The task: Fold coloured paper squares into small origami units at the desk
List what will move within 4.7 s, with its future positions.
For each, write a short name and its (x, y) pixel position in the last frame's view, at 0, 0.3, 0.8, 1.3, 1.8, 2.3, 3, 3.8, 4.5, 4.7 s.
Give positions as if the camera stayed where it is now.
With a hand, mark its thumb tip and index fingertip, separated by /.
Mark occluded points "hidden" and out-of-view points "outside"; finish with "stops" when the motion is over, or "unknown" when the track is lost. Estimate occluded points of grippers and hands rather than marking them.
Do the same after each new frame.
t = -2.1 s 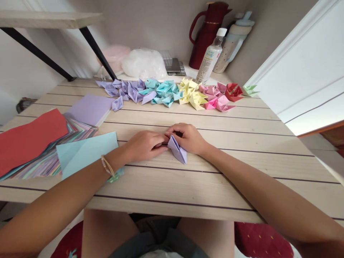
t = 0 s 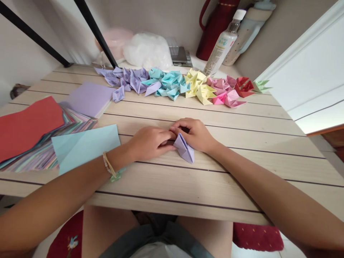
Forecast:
folded purple paper origami unit: (184, 149) (186, 148) (186, 152) (176, 125) (167, 125) (170, 124) (171, 121) (169, 141) (173, 126) (174, 122)
left hand: (175, 148)/(172, 144) (173, 144)/(170, 145) (172, 146)/(186, 143) (166, 124)/(168, 120) (161, 118)/(168, 120) (167, 123)/(160, 102) (167, 120)/(168, 118) (172, 130)/(164, 130) (164, 115)/(163, 123) (169, 123)/(166, 122)
right hand: (173, 130)/(171, 133) (174, 130)/(170, 133) (175, 130)/(171, 134) (189, 111)/(173, 123) (177, 123)/(169, 126) (177, 124)/(169, 126) (176, 126)/(169, 121) (176, 140)/(173, 136) (179, 120)/(177, 119) (180, 120)/(179, 116)

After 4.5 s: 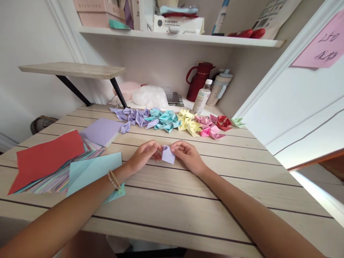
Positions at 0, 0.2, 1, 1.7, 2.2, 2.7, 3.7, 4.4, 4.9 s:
left hand: (161, 147)/(160, 152) (165, 153)/(163, 151) (165, 154)/(160, 151) (166, 157)/(166, 150) (164, 152)/(164, 153) (164, 155)/(166, 155) (167, 160)/(168, 157) stops
right hand: (173, 151)/(172, 149) (173, 150)/(173, 147) (172, 153)/(171, 149) (168, 160)/(164, 151) (169, 156)/(162, 153) (169, 153)/(165, 155) (169, 156)/(165, 157) stops

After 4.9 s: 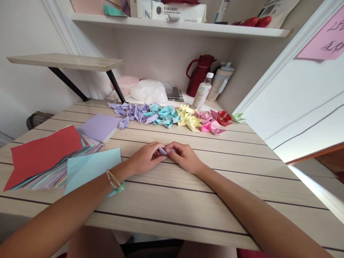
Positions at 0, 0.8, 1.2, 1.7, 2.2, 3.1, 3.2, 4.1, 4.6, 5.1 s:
left hand: (165, 157)/(168, 154) (167, 163)/(166, 156) (166, 164)/(167, 155) (166, 166)/(169, 154) (166, 166)/(169, 155) (167, 175)/(168, 159) (168, 174)/(169, 159) (166, 150)/(167, 150) (165, 151)/(167, 148) (166, 154)/(168, 150)

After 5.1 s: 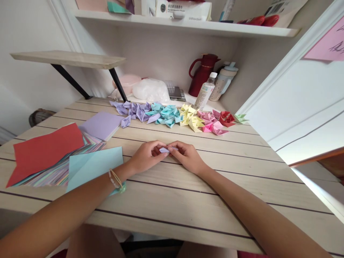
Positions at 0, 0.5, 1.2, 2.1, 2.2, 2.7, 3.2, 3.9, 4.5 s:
folded purple paper origami unit: (165, 150) (164, 152) (166, 149) (170, 150) (171, 151) (170, 152) (170, 153) stops
left hand: (168, 154)/(170, 149) (168, 157)/(171, 151) (166, 149)/(166, 148) (167, 148)/(169, 148) (168, 150)/(170, 150) (169, 154)/(169, 154) (169, 156)/(166, 157) (169, 160)/(168, 157) (168, 163)/(167, 157)

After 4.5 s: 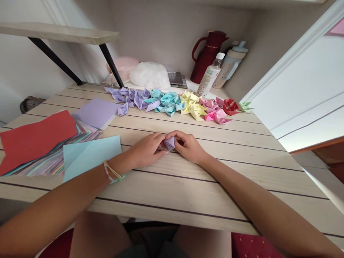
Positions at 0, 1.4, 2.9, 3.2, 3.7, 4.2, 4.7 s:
folded purple paper origami unit: (170, 144) (172, 142) (170, 137) (170, 141) (167, 142) stops
left hand: (167, 152)/(167, 146) (169, 144)/(170, 142) (168, 146)/(165, 138) (169, 146)/(165, 142) (168, 139)/(161, 142) (169, 140)/(163, 136) (168, 139)/(164, 137)
right hand: (174, 143)/(166, 139) (173, 142)/(167, 140) (173, 140)/(170, 132) (172, 141)/(168, 135) (172, 141)/(164, 136) (173, 142)/(161, 135) (173, 144)/(161, 137)

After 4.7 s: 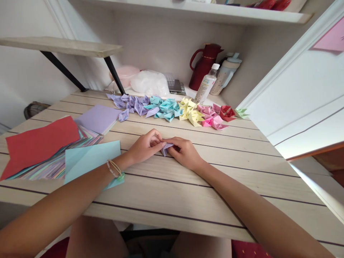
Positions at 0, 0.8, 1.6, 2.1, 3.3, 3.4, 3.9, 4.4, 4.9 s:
folded purple paper origami unit: (166, 148) (167, 150) (167, 151) (171, 154) (168, 149) (168, 150) (167, 143) (166, 140) (166, 139)
left hand: (167, 145)/(163, 142) (167, 148)/(165, 147) (164, 156)/(164, 152) (165, 168)/(168, 156) (169, 158)/(165, 148) (170, 159)/(166, 148) (165, 141)/(165, 141) (162, 137)/(163, 140) (162, 137)/(161, 145)
right hand: (172, 149)/(160, 143) (171, 151)/(162, 143) (170, 152)/(163, 149) (168, 156)/(163, 152) (170, 152)/(167, 145) (170, 153)/(168, 145) (169, 147)/(167, 139) (169, 146)/(167, 137) (168, 148)/(166, 140)

